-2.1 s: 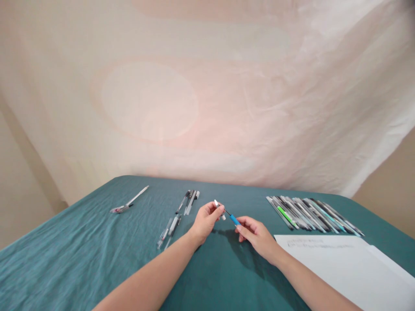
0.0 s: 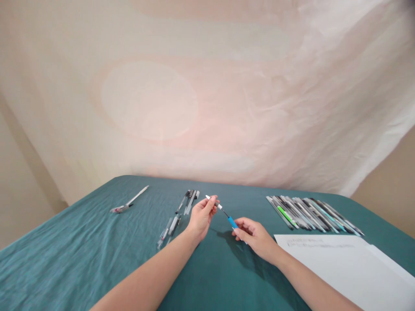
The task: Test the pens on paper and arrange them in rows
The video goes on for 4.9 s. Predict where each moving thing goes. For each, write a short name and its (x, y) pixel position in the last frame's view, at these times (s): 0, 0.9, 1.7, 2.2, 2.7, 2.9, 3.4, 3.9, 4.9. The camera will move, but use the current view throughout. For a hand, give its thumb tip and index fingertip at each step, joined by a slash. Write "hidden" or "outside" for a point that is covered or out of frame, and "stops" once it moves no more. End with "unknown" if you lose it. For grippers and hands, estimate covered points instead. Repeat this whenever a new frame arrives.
white pen front section: (214, 202) (222, 209) stops
left hand: (214, 199)/(217, 198) (225, 208)/(228, 205) stops
right hand: (236, 231)/(232, 228) (237, 229)/(233, 227) (241, 224)/(235, 220) (243, 225)/(239, 220) (243, 223)/(236, 221) (238, 228)/(237, 219) (241, 227)/(240, 226) (241, 225)/(239, 230) (239, 228)/(241, 220)

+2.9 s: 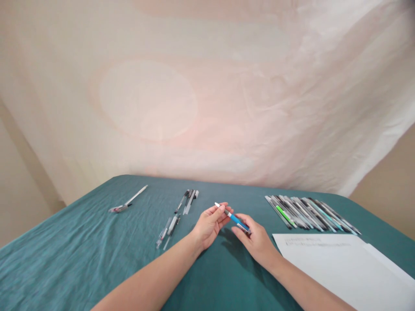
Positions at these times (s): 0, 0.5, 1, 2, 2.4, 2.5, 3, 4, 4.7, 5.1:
right hand: (237, 228)/(236, 219) (240, 226)/(239, 226) (240, 225)/(238, 230) (238, 227)/(240, 219) (241, 222)/(239, 222) (239, 225)/(240, 217) (238, 226)/(239, 220) (239, 225)/(237, 226) (238, 225)/(238, 219) (242, 222)/(239, 226)

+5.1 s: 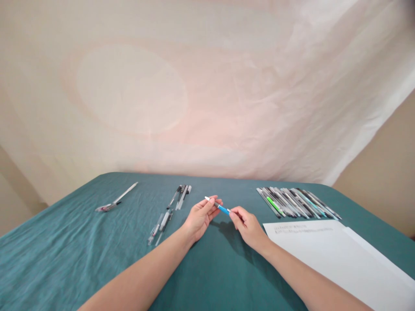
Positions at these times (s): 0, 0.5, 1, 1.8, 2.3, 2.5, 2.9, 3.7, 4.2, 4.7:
blue pen: (222, 209) (225, 210) (218, 211) (219, 212) (261, 199) (313, 195) (338, 221) (336, 223) (336, 222) (343, 224)
white pen front section: (212, 201) (215, 202) (208, 200) (210, 201) (247, 189) (292, 196) (315, 218) (316, 224) (316, 223) (319, 216)
left hand: (214, 201)/(217, 198) (216, 202)/(220, 198) (209, 200)/(213, 196) (211, 200)/(215, 197) (238, 227)/(241, 226) (240, 233)/(235, 235) (241, 227)/(234, 239) (240, 224)/(236, 245) (239, 224)/(235, 244) (241, 225)/(238, 238)
right hand: (233, 214)/(230, 219) (235, 210)/(235, 220) (232, 231)/(222, 213) (229, 237)/(221, 215) (252, 199)/(247, 192) (291, 190)/(290, 195) (313, 217)/(313, 218) (315, 220)/(318, 227) (315, 220)/(319, 228) (320, 215)/(316, 217)

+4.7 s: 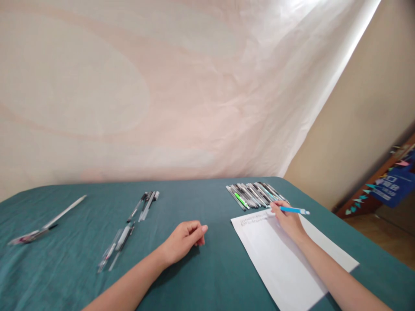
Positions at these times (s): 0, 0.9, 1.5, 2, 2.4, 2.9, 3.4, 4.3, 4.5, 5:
blue pen: (289, 210) (200, 221) (194, 213) (216, 204) (228, 194) (226, 192) (232, 203) stops
white pen front section: (274, 206) (198, 204) (193, 198) (213, 190) hidden hidden hidden hidden hidden hidden
translucent pen barrel: (147, 206) (147, 206) (147, 206) (147, 206) (147, 206) (147, 206) hidden hidden (165, 211) (180, 217)
left hand: (206, 228)/(205, 242) (210, 249)/(213, 242) (204, 240)/(208, 232) (206, 243)/(208, 226) (205, 242)/(208, 228) (198, 232)/(201, 222) (150, 208)/(153, 204) (153, 213)/(153, 208) (163, 219)/(162, 213) (176, 226)/(174, 225)
right hand: (274, 206)/(272, 207) (197, 214)/(191, 208) (205, 209)/(194, 200) (215, 198)/(216, 193) (229, 198)/(231, 194) (230, 197)/(231, 196) (203, 204)/(202, 205) (159, 211)/(151, 207) (170, 216)/(162, 212) (186, 226)/(178, 224)

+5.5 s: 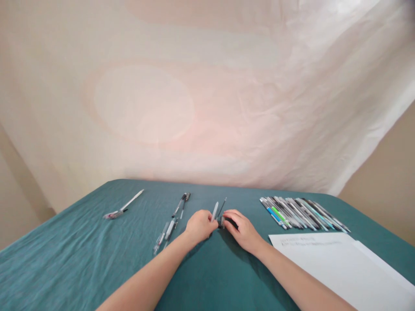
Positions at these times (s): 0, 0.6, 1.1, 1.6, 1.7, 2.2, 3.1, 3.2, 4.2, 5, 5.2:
translucent pen barrel: (214, 213) (210, 208) (194, 202) (201, 206) (201, 206) (210, 210) (209, 208) (209, 208) (209, 211) stops
black ink refill: (222, 208) (236, 208) (223, 213) (225, 215) (225, 215) (218, 212) hidden hidden hidden hidden hidden
small black pen tip: (219, 226) (219, 226) (219, 226) (219, 226) (219, 226) hidden hidden hidden (228, 214) stops
left hand: (215, 222)/(213, 227) (215, 205)/(219, 213) (196, 198)/(201, 202) (203, 200)/(208, 205) (203, 201)/(208, 205) (213, 206)/(218, 209) (210, 205)/(214, 206) (210, 204)/(213, 206) (215, 208)/(217, 210) stops
right hand: (227, 222)/(222, 217) (235, 212)/(232, 217) (232, 218)/(229, 224) (233, 218)/(230, 222) (233, 217)/(231, 222) (233, 216)/(230, 213) (219, 233)/(216, 232) (220, 233)/(217, 233) (232, 218)/(229, 216) stops

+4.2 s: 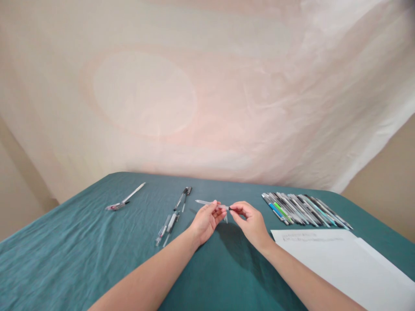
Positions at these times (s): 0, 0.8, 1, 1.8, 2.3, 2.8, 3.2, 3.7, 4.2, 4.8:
left hand: (217, 202)/(219, 204) (219, 203)/(222, 204) (219, 203)/(221, 205) (222, 204)/(224, 208) (221, 203)/(223, 206) (222, 203)/(224, 204) (224, 204)/(225, 205) stops
right hand: (234, 212)/(231, 210) (236, 211)/(232, 209) (236, 212)/(233, 209) (237, 213)/(234, 222) (235, 213)/(234, 217) (236, 212)/(234, 215) (238, 210)/(235, 221) stops

